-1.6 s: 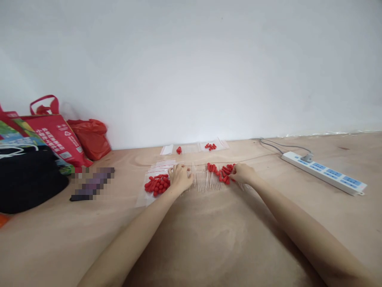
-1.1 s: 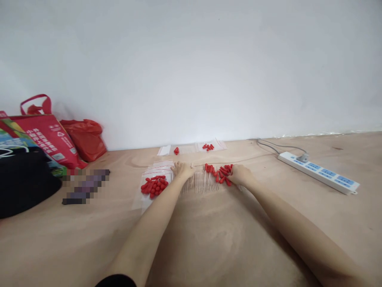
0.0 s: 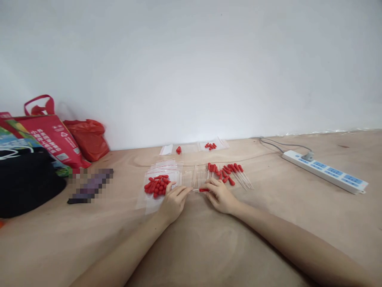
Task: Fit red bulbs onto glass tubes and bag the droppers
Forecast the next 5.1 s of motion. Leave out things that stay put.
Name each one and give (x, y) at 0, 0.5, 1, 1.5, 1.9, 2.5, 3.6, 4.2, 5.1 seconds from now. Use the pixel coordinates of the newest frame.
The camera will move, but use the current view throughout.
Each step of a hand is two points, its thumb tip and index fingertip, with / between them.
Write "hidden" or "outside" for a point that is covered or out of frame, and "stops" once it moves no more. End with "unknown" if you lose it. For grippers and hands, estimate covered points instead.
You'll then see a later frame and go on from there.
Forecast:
red rubber bulb: (204, 190) (204, 191) (204, 194) (205, 198) (204, 197) (208, 188) (241, 163) hidden hidden
clear glass tube: (192, 190) (194, 192) (195, 194) (195, 197) (195, 197) (195, 191) (248, 177) hidden hidden
left hand: (186, 192)/(194, 190) (186, 195)/(197, 192) (184, 197)/(197, 194) (188, 200)/(198, 198) (190, 200)/(199, 199) (191, 194)/(192, 193) (192, 198)/(194, 198) stops
right hand: (206, 193)/(199, 190) (201, 195)/(200, 195) (201, 198)/(200, 198) (201, 202)/(201, 201) (199, 201)/(200, 201) (204, 193)/(204, 188) (234, 163)/(238, 161) (229, 172)/(230, 174) (223, 178)/(225, 179)

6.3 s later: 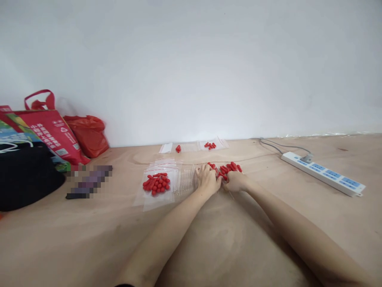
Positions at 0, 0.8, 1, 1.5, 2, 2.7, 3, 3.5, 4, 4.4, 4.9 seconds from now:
red rubber bulb: (220, 178) (184, 200) (185, 194) (182, 191) (184, 198) (186, 201) (187, 202) (187, 203) (202, 167) (233, 164) hidden
clear glass tube: (226, 183) (212, 181) (199, 183) (195, 191) (196, 196) (198, 200) (198, 200) (197, 202) (215, 173) (241, 174) hidden
left hand: (221, 178)/(217, 179) (186, 201)/(188, 200) (187, 194)/(188, 196) (183, 192)/(185, 191) (186, 197)/(189, 199) (188, 201)/(190, 203) (188, 202)/(190, 205) (189, 203)/(191, 206) (185, 198)/(187, 184) (185, 198)/(189, 187) (183, 197)/(186, 194)
right hand: (226, 187)/(229, 188) (216, 184)/(214, 187) (207, 187)/(205, 192) (204, 194)/(201, 197) (203, 198)/(203, 201) (204, 200)/(207, 208) (203, 201)/(205, 208) (201, 202)/(204, 210) (217, 175)/(217, 180) (236, 172)/(237, 171) (235, 178)/(236, 180)

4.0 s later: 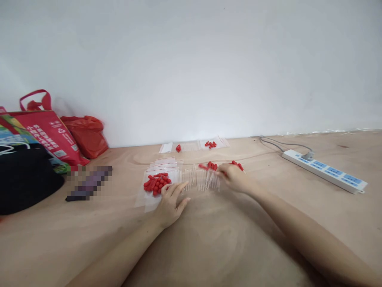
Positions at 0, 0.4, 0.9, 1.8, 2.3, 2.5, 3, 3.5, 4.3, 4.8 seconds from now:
red rubber bulb: (203, 167) (234, 163) hidden hidden hidden hidden hidden hidden hidden hidden
clear glass tube: (216, 172) (243, 173) hidden hidden hidden hidden hidden hidden hidden hidden
red rubber bulb: (235, 179) (235, 179) (235, 178) (208, 188) (208, 186) (208, 187) (207, 189) (207, 194) (208, 199) (207, 199)
clear glass tube: hidden hidden hidden (193, 172) (195, 168) (192, 182) (194, 191) (196, 194) (197, 199) (195, 200)
left hand: (187, 198)/(189, 185) (186, 198)/(190, 187) (185, 197)/(188, 194) (195, 173)/(194, 173) (192, 171)/(191, 171) (185, 183)/(188, 185) (185, 194)/(193, 191) (187, 197)/(196, 194) (189, 200)/(196, 199) (190, 201)/(196, 203)
right hand: (219, 175)/(219, 180) (237, 171)/(238, 170) (237, 177)/(237, 179) (211, 191)/(212, 190) (211, 191)/(203, 186) (209, 191)/(203, 188) (207, 193)/(204, 192) (206, 196)/(202, 197) (203, 203)/(202, 201) (202, 203)/(201, 202)

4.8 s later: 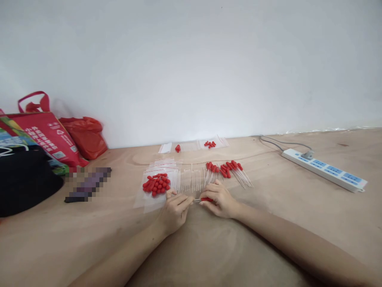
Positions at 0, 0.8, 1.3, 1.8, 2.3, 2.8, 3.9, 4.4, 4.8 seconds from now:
red rubber bulb: (206, 199) (217, 163) (231, 162) hidden hidden hidden hidden hidden hidden
clear glass tube: (195, 200) (208, 177) (237, 177) hidden hidden hidden hidden hidden hidden
red rubber bulb: hidden hidden hidden hidden (224, 173) (223, 171) (202, 195) (203, 200) (206, 193)
clear glass tube: hidden hidden hidden hidden hidden (192, 172) (192, 195) (193, 200) (194, 194)
left hand: (189, 201)/(195, 203) (192, 199)/(195, 186) (193, 199)/(196, 199) (186, 189)/(187, 188) (193, 173)/(190, 175) (194, 170)/(192, 173) (187, 197)/(193, 198) (189, 200)/(195, 203) (189, 197)/(193, 196)
right hand: (201, 203)/(201, 202) (214, 166)/(212, 160) (228, 164)/(230, 161) (224, 171)/(228, 174) (228, 170)/(231, 174) (225, 166)/(225, 167) (199, 200)/(195, 198) (199, 204)/(198, 204) (202, 197)/(202, 195)

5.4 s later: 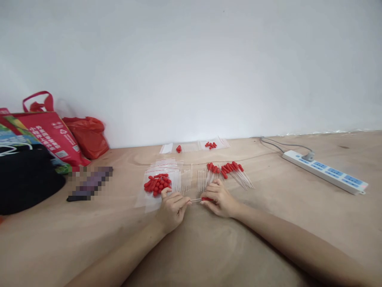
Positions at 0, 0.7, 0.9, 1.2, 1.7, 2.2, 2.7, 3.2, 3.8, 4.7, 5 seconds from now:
red rubber bulb: (206, 199) (236, 154) (244, 154) (233, 161) hidden hidden hidden hidden hidden hidden hidden
clear glass tube: (195, 200) (223, 165) (245, 170) (242, 173) hidden hidden hidden hidden hidden hidden hidden
red rubber bulb: hidden hidden hidden hidden hidden hidden hidden (224, 171) (203, 189) (205, 190) (205, 192)
clear glass tube: hidden hidden hidden hidden hidden hidden hidden hidden (192, 181) (193, 190) (195, 192)
left hand: (189, 200)/(191, 204) (189, 200)/(192, 188) (189, 200)/(193, 193) (190, 201)/(193, 197) (190, 201)/(192, 201) (190, 201)/(191, 202) (190, 201)/(192, 202) (190, 201)/(191, 202) (195, 187)/(197, 186) (187, 193)/(192, 193) (184, 195)/(195, 192)
right hand: (201, 203)/(201, 202) (229, 157)/(229, 153) (240, 156)/(237, 153) (232, 163)/(232, 156) (224, 176)/(226, 179) (224, 176)/(226, 175) (224, 176)/(226, 175) (229, 177)/(227, 172) (203, 191)/(202, 184) (203, 193)/(200, 192) (203, 194)/(199, 195)

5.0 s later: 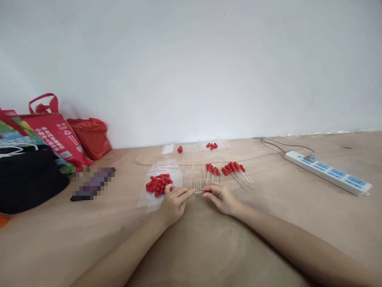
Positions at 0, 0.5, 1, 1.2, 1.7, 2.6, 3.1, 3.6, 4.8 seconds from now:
red rubber bulb: (207, 192) (206, 196) (207, 199) (205, 201) (207, 182) (245, 163) hidden hidden hidden
clear glass tube: (196, 192) (196, 196) (197, 199) (195, 200) (197, 194) (251, 177) hidden hidden hidden
red rubber bulb: hidden hidden hidden hidden hidden (225, 171) (225, 170) (216, 179) (214, 178)
left hand: (186, 195)/(196, 192) (184, 198)/(196, 196) (187, 201)/(196, 200) (188, 202)/(197, 202) (195, 199)/(200, 190) (193, 200)/(196, 196) (192, 198)/(194, 196) (192, 167)/(188, 169) (192, 169)/(192, 170)
right hand: (205, 194)/(201, 195) (205, 198)/(202, 199) (204, 203)/(202, 202) (203, 204)/(201, 203) (204, 187)/(202, 181) (240, 165)/(242, 162) (223, 170)/(223, 171) (216, 179)/(215, 178) (214, 181)/(213, 180)

